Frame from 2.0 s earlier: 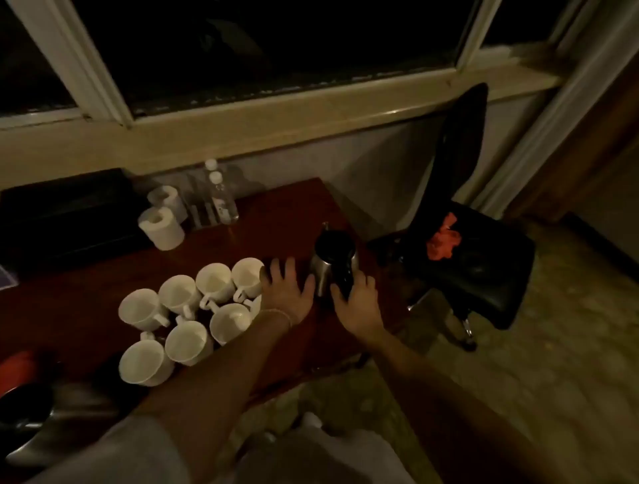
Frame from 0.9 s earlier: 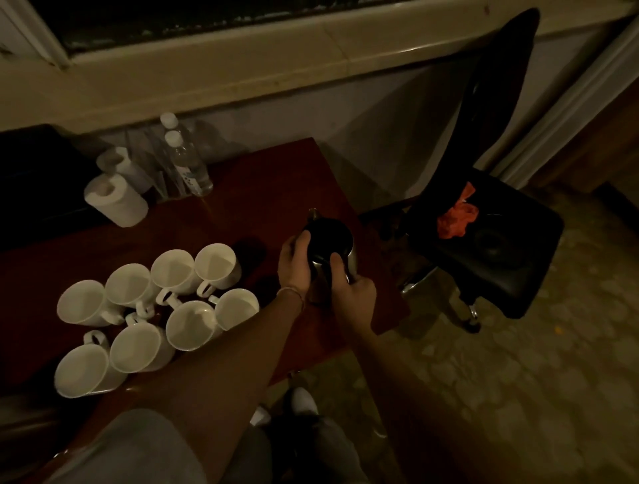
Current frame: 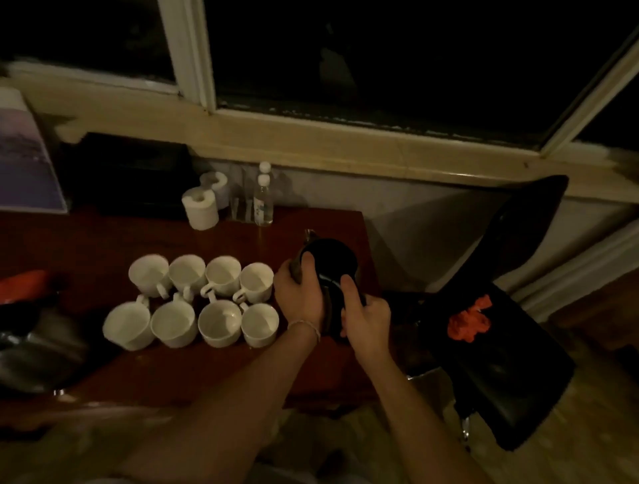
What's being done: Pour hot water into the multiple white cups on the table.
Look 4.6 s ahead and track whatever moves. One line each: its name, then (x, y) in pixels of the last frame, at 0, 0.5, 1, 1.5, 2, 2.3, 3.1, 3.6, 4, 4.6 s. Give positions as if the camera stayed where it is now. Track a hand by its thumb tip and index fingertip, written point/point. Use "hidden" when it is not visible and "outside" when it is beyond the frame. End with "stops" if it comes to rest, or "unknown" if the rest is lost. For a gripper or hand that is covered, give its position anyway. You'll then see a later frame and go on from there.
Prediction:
steel kettle with closed black lid: (327, 279) (346, 337) (322, 358) (321, 352) (316, 347) (319, 345) (321, 338) stops
left hand: (307, 250)/(304, 254) (308, 318)/(313, 316) (281, 346)/(281, 348) (277, 337)/(280, 343) (266, 330)/(283, 341) (270, 331)/(284, 339) (268, 326)/(283, 340) (270, 328)/(282, 344) (269, 328)/(283, 342) (275, 326)/(293, 332)
right hand: (342, 279)/(344, 319) (359, 330)/(374, 366) (330, 350)/(347, 388) (320, 331)/(336, 362) (305, 319)/(324, 347) (304, 315)/(325, 342) (302, 306)/(322, 328) stops

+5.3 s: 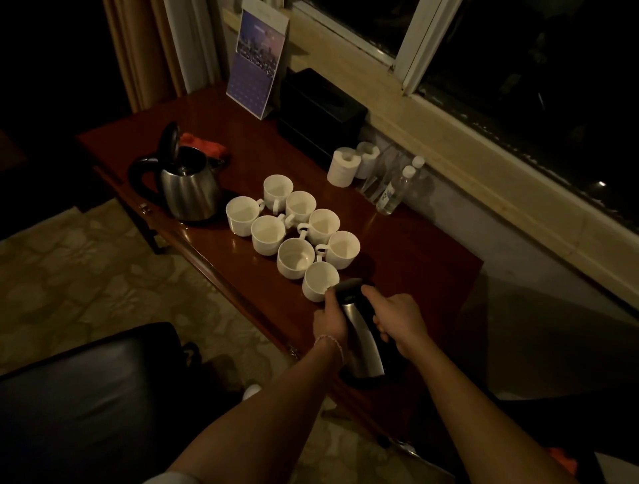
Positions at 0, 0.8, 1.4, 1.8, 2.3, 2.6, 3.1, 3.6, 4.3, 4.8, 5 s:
steel kettle with closed black lid: (362, 330) (363, 327) (367, 327) (367, 328) (367, 325) (367, 324) (367, 323) (366, 324) (373, 315) (398, 294) (402, 284)
left hand: (331, 287)/(342, 307) (327, 283)/(337, 305) (328, 284)/(340, 306) (329, 285)/(342, 307) (329, 278)/(336, 303) (329, 279)/(335, 303) (328, 277)/(333, 304) (328, 282)/(334, 302) (345, 279)/(349, 287) (368, 265)/(372, 275) (368, 255)/(372, 267)
right hand: (363, 287)/(370, 312) (362, 285)/(369, 309) (363, 281)/(370, 304) (363, 281)/(367, 304) (364, 278)/(370, 301) (363, 278)/(368, 301) (362, 276)/(366, 299) (363, 280)/(368, 305) (387, 295)/(386, 325) (412, 268)/(423, 300) (411, 256)/(426, 287)

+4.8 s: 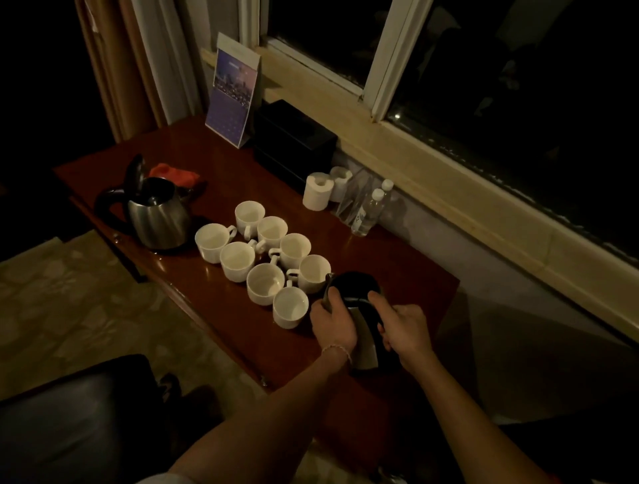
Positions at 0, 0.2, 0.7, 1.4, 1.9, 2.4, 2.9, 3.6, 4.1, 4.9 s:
steel kettle with closed black lid: (360, 319) (365, 308) (362, 299) (365, 294) (366, 293) (366, 293) (365, 291) (367, 289) stops
left hand: (331, 290)/(338, 300) (332, 280)/(339, 292) (324, 274)/(331, 288) (323, 271)/(329, 290) (320, 272)/(327, 292) (322, 272)/(329, 293) (318, 270)/(327, 291) stops
right hand: (371, 292)/(380, 326) (371, 280)/(384, 312) (360, 267)/(373, 295) (354, 259)/(367, 283) (351, 256)/(366, 277) (352, 257)/(367, 276) (347, 254)/(362, 272) (349, 253)/(363, 271) stops

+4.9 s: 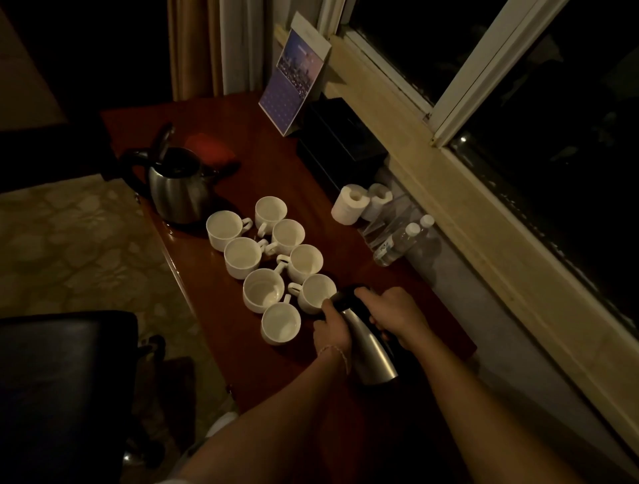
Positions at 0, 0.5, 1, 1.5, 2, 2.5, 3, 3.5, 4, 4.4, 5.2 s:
steel kettle with closed black lid: (369, 335) (374, 332) (375, 330) (373, 331) (373, 332) (372, 331) (370, 330) (363, 337) (364, 367) (336, 406) (255, 389)
left hand: (322, 294)/(328, 316) (327, 293)/(337, 314) (325, 295)/(339, 312) (324, 293)/(337, 314) (323, 295)/(336, 315) (324, 297)/(337, 317) (322, 298)/(335, 317) (329, 295)/(332, 313) (328, 327)/(339, 340) (294, 357)/(308, 369) (228, 324)/(242, 342)
right hand: (357, 291)/(371, 314) (360, 286)/(371, 309) (359, 284)/(371, 307) (356, 285)/(365, 308) (354, 283)/(364, 307) (352, 283)/(364, 307) (350, 282)/(360, 305) (365, 302)/(374, 333) (377, 346)/(388, 390) (346, 380)/(351, 430) (260, 350)/(252, 398)

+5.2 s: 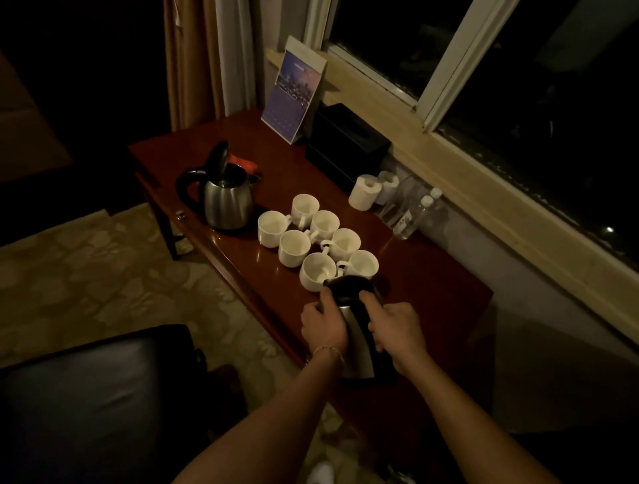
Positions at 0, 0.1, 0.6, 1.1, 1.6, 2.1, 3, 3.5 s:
steel kettle with closed black lid: (358, 326) (358, 324) (367, 292) (371, 284) (373, 280) stops
left hand: (321, 286)/(328, 303) (322, 277)/(331, 297) (325, 253)/(335, 277) (327, 257)/(334, 280) (327, 260)/(338, 282) (328, 261)/(343, 281) (324, 268)/(350, 283) (325, 267)/(349, 283)
right hand: (361, 293)/(365, 327) (360, 284)/(365, 318) (361, 249)/(373, 273) (356, 240)/(370, 258) (350, 237)/(367, 254) (349, 235)/(367, 251) (339, 234)/(359, 249) (338, 233)/(359, 246)

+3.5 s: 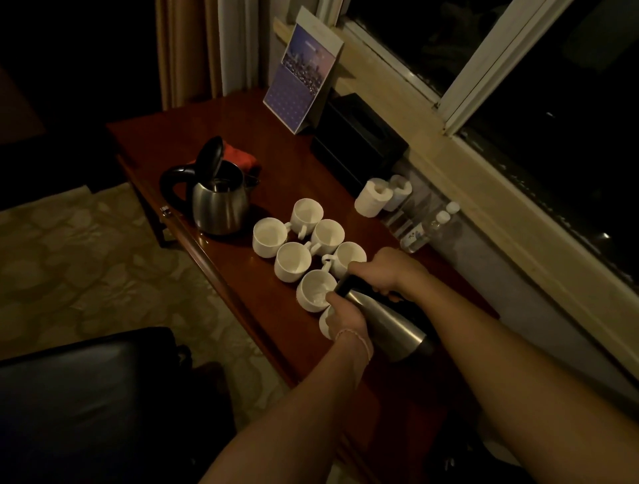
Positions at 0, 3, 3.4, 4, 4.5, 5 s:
steel kettle with closed black lid: (386, 317) (386, 294) (382, 286) (394, 308) (452, 338) (445, 341)
right hand: (349, 266)/(371, 283) (326, 264)/(354, 259) (325, 269)/(350, 264) (370, 272)/(394, 293) (464, 331)/(457, 368) (451, 353)/(438, 359)

